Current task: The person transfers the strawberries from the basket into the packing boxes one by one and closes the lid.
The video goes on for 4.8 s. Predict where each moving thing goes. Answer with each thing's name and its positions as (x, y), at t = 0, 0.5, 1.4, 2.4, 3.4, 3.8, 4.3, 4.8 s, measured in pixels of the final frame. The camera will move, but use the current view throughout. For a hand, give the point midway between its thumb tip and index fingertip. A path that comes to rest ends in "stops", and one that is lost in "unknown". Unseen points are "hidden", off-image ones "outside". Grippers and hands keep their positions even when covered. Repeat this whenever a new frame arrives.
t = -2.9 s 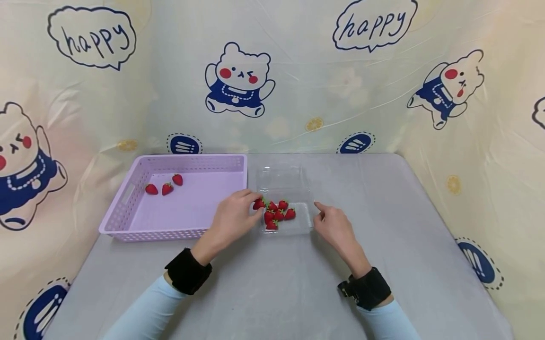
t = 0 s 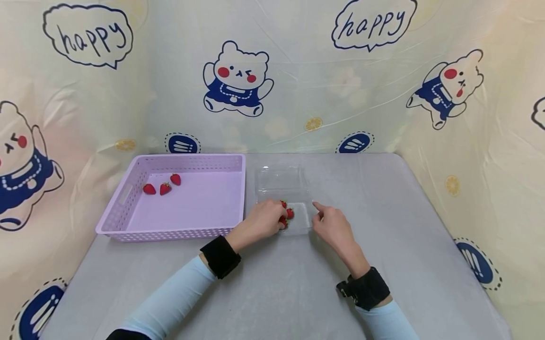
left hand: (276, 226) (277, 221) (256, 192) (203, 167) (175, 173) (165, 179) (158, 185) (155, 185)

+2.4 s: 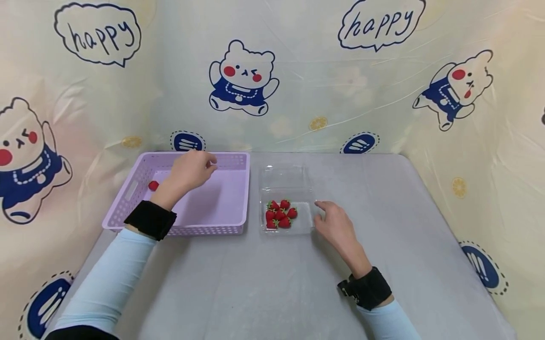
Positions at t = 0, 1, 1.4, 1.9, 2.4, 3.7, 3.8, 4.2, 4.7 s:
red strawberry: (170, 187) (170, 187) (170, 187) (170, 187) (170, 190) hidden hidden hidden (184, 179)
left hand: (208, 165) (180, 171) (171, 177) (163, 182) (161, 183) (165, 183) (166, 182) (169, 183) (172, 182)

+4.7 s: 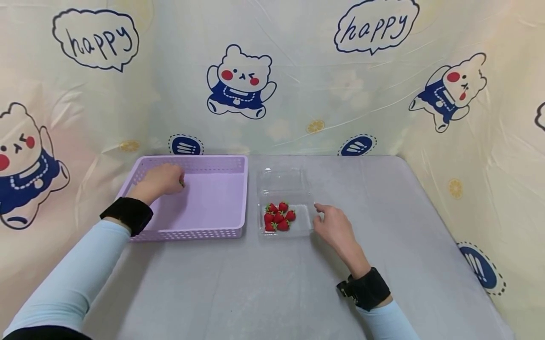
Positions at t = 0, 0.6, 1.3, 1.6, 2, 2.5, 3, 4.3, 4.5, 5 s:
red strawberry: (182, 182) (189, 182) (199, 185) (204, 187) (210, 190) (218, 192) (224, 192) (242, 197) (244, 198) (255, 202)
left hand: (170, 186) (179, 186) (190, 189) (195, 189) (202, 192) (212, 193) (218, 193) (237, 198) (240, 198) (250, 203)

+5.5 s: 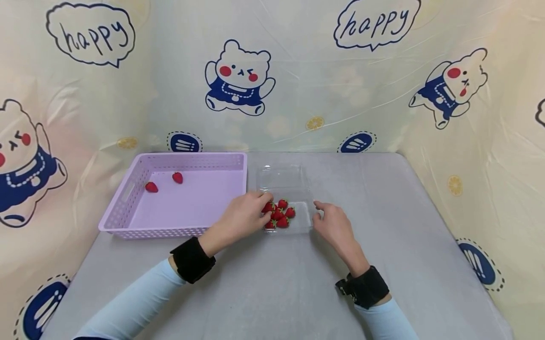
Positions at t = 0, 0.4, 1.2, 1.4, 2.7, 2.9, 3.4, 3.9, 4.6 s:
red strawberry: (267, 207) (276, 212) (290, 218) (294, 218) (295, 222) stops
left hand: (263, 207) (270, 213) (285, 220) (288, 220) (289, 228) (289, 227) (284, 219) (274, 212) (255, 196)

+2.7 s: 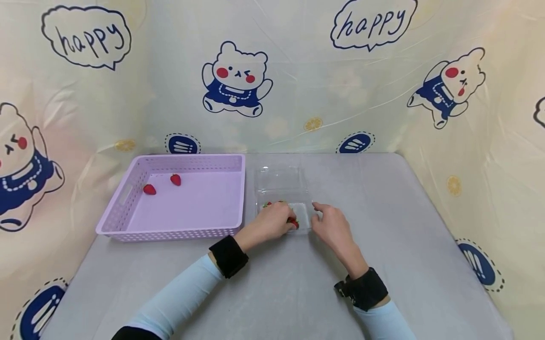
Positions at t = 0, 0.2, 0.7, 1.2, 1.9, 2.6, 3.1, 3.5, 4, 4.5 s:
left hand: (287, 229) (287, 229) (282, 220) (272, 214) (253, 198) (219, 179) (199, 170) (187, 165) (175, 168) (167, 176)

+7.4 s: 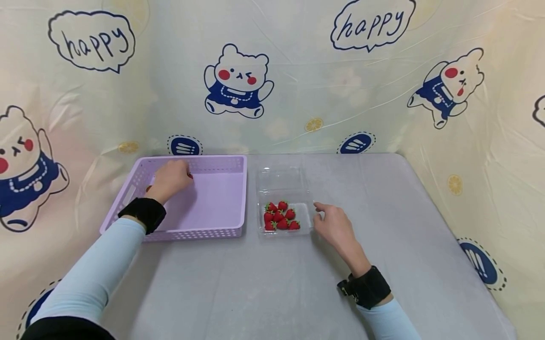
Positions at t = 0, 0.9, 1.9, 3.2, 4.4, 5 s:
red strawberry: (191, 176) (197, 171) (210, 177) (226, 189) (254, 198) (268, 205)
left hand: (178, 180) (186, 174) (202, 181) (220, 192) (250, 200) (264, 206)

